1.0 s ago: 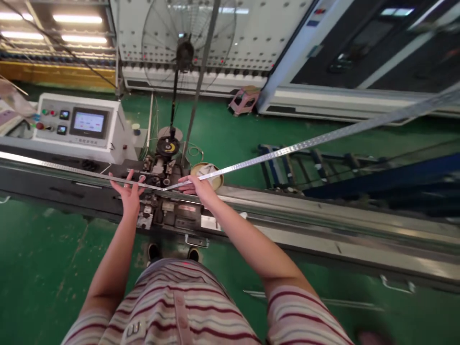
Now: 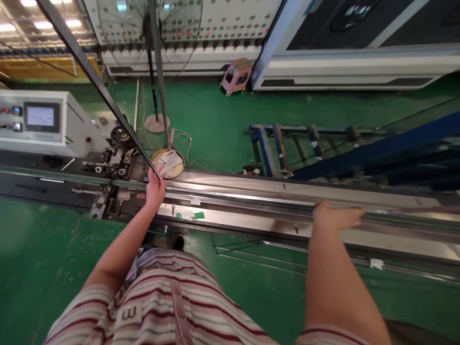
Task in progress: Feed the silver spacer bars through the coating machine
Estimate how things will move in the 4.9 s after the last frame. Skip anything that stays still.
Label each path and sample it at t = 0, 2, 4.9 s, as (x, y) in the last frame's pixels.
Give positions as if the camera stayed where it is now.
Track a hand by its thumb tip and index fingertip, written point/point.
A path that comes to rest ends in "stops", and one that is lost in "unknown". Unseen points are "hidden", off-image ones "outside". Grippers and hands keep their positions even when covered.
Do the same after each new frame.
silver rectangular spacer frame: (216, 198) hidden (126, 182)
left hand: (165, 179)/(152, 163) (34, 205)/(25, 203) (56, 164)/(42, 151)

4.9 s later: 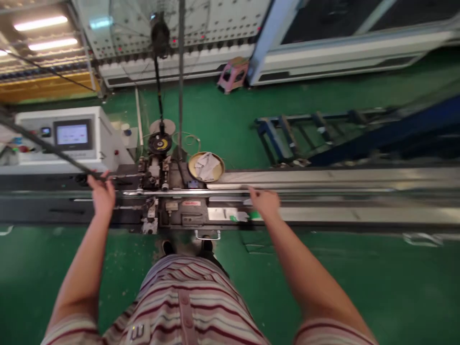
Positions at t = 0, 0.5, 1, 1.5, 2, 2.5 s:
silver rectangular spacer frame: (183, 194) (253, 185) (217, 191) (165, 202) (127, 202) (117, 203)
right hand: (249, 191)/(254, 196) (363, 167)/(398, 171) (300, 173)/(293, 178) (217, 187)/(214, 191) (151, 192)/(149, 196) (128, 185)/(125, 190)

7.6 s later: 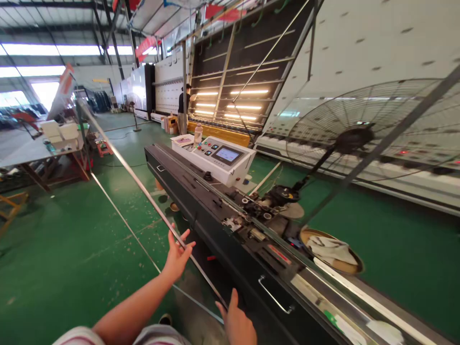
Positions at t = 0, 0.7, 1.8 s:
silver rectangular spacer frame: (155, 206) (197, 229) (223, 257)
left hand: (192, 246)/(171, 225) (163, 213)/(152, 199) (165, 215)/(169, 211)
right hand: (222, 303)/(226, 295) (335, 312)/(304, 276) outside

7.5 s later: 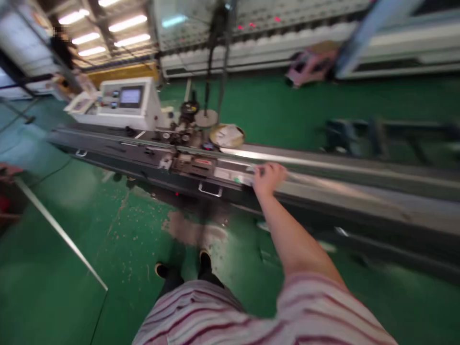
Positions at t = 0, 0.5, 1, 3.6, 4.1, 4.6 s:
silver rectangular spacer frame: hidden outside outside (6, 78) (9, 75) hidden
small white paper label: (251, 170) outside outside outside outside hidden
right hand: (257, 170)/(256, 171) (17, 275)/(26, 270) outside unknown

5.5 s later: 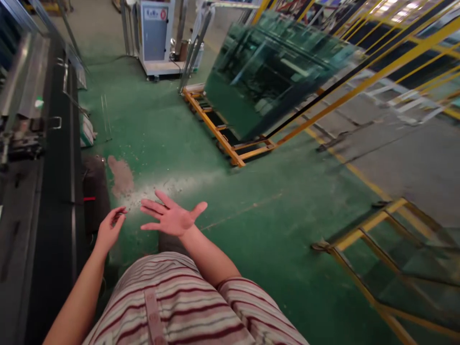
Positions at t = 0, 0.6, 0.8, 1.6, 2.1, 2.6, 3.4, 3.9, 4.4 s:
silver rectangular spacer frame: hidden hidden hidden (60, 51) (61, 47) (61, 43) (65, 42) (58, 37) (57, 41)
left hand: (125, 216)/(125, 208) (110, 116)/(111, 118) (93, 104)/(95, 107) (65, 81)/(69, 90) (65, 78)/(69, 90) (62, 79)/(64, 90) (63, 74)/(65, 86) (74, 84)/(76, 92) (74, 88)/(78, 95)
right hand: (190, 195)/(148, 193) (139, 75)/(118, 85) (107, 97)/(110, 105) (80, 82)/(84, 87) unknown

